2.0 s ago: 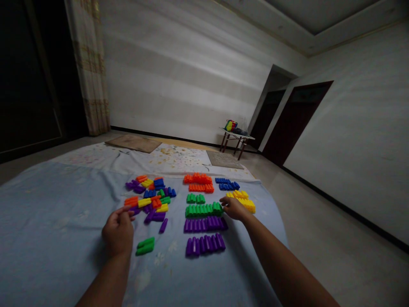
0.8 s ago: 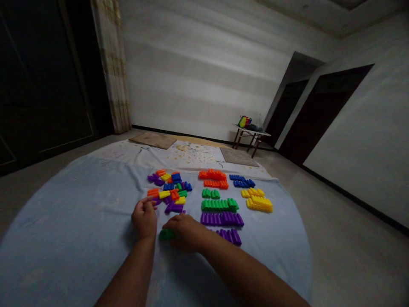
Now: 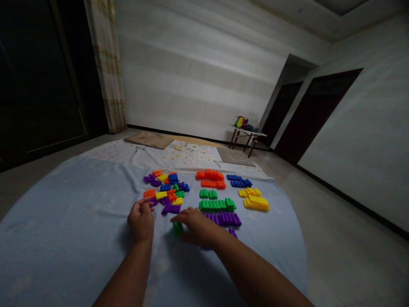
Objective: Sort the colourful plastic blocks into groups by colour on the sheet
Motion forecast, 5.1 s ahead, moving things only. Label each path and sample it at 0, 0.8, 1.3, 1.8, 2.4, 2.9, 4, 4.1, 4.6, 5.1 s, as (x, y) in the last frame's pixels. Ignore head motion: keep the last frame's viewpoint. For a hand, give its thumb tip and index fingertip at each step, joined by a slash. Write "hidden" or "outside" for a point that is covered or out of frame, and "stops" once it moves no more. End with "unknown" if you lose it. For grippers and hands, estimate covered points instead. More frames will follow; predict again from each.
green double block: (178, 227) (222, 202) stops
purple double block: (174, 209) (174, 209) (174, 209) (175, 214) (193, 217) (195, 215) (217, 216) hidden hidden hidden
right hand: (181, 238)/(170, 222) (225, 206)/(215, 195) (179, 215)/(175, 208) (171, 220)/(175, 210) (189, 218)/(193, 212) (198, 222)/(189, 212) (220, 225)/(211, 212) (215, 221)/(207, 209) (170, 217)/(172, 207) (174, 218)/(174, 205)

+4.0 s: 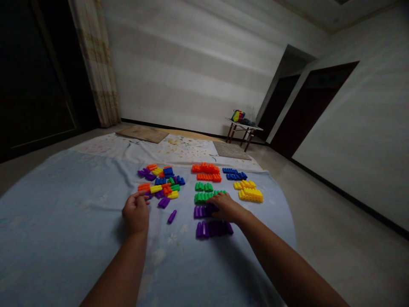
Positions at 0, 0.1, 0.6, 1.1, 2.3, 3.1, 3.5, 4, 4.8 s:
purple single block: (172, 217) (172, 217) (172, 217) (172, 217) (172, 217) (212, 202) (211, 206) (211, 207) hidden
right hand: (214, 216)/(206, 204) (209, 213)/(202, 201) (165, 210)/(167, 200) (169, 211)/(168, 199) (184, 219)/(180, 208) (211, 207)/(204, 196) (213, 212)/(204, 202) (213, 213)/(205, 201) (182, 198)/(178, 191)

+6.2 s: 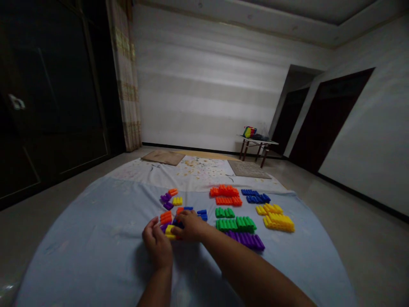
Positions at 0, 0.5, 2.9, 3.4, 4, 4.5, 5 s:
bunch of mixed-colour blocks: (179, 222) (181, 231) (176, 242) (183, 227) stops
left hand: (156, 226)/(158, 219) (155, 238)/(156, 230) (195, 220)/(195, 215) unknown
right hand: (172, 232)/(174, 220) (189, 235)/(186, 222) (176, 303)/(178, 291) (216, 265)/(209, 256) (293, 209)/(287, 208) (283, 212)/(280, 209) (281, 214)/(277, 210)

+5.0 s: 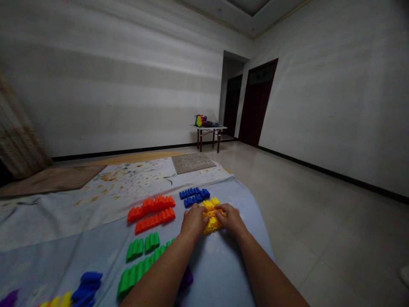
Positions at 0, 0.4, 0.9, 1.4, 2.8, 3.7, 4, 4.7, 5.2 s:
left hand: (208, 217)/(207, 212) (209, 218)/(210, 214) (213, 227)/(215, 223) (197, 220)/(196, 216) (192, 211)/(192, 213) outside outside outside outside
right hand: (218, 213)/(214, 209) (219, 213)/(216, 209) (222, 221)/(220, 217) (227, 213)/(225, 210) (221, 197)/(218, 202) (170, 236)/(172, 226) (172, 247)/(176, 234) (174, 246)/(172, 238) (172, 249)/(172, 242)

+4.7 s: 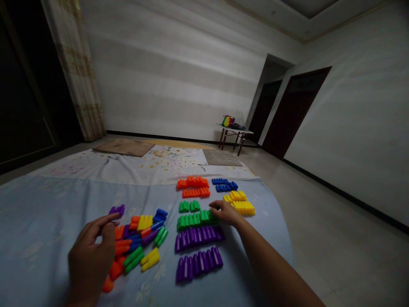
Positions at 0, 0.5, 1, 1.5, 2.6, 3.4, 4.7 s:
green double block: (134, 259) (134, 259) (134, 259) (134, 259) (139, 238) (160, 221) hidden
left hand: (112, 225)/(116, 215) (108, 226)/(113, 216) (98, 227)/(104, 217) (134, 226)/(136, 223) (142, 243)/(143, 236) (161, 228)/(160, 219) (153, 211)/(150, 216)
right hand: (212, 210)/(209, 206) (212, 212)/(209, 209) (224, 206)/(219, 205) (232, 219)/(228, 223) stops

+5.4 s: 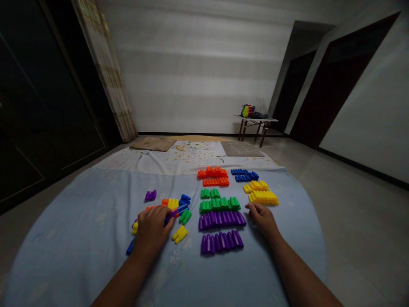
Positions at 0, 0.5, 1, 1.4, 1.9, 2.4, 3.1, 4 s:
purple block: (169, 219) (171, 222) (177, 223) (185, 229) (188, 236) (188, 230) hidden hidden
left hand: (173, 219)/(173, 216) (170, 229)/(173, 216) (181, 228)/(175, 222) (192, 233)/(183, 228) (183, 240)/(199, 230) (185, 234)/(193, 225) (223, 222)/(225, 210) (155, 208)/(158, 207)

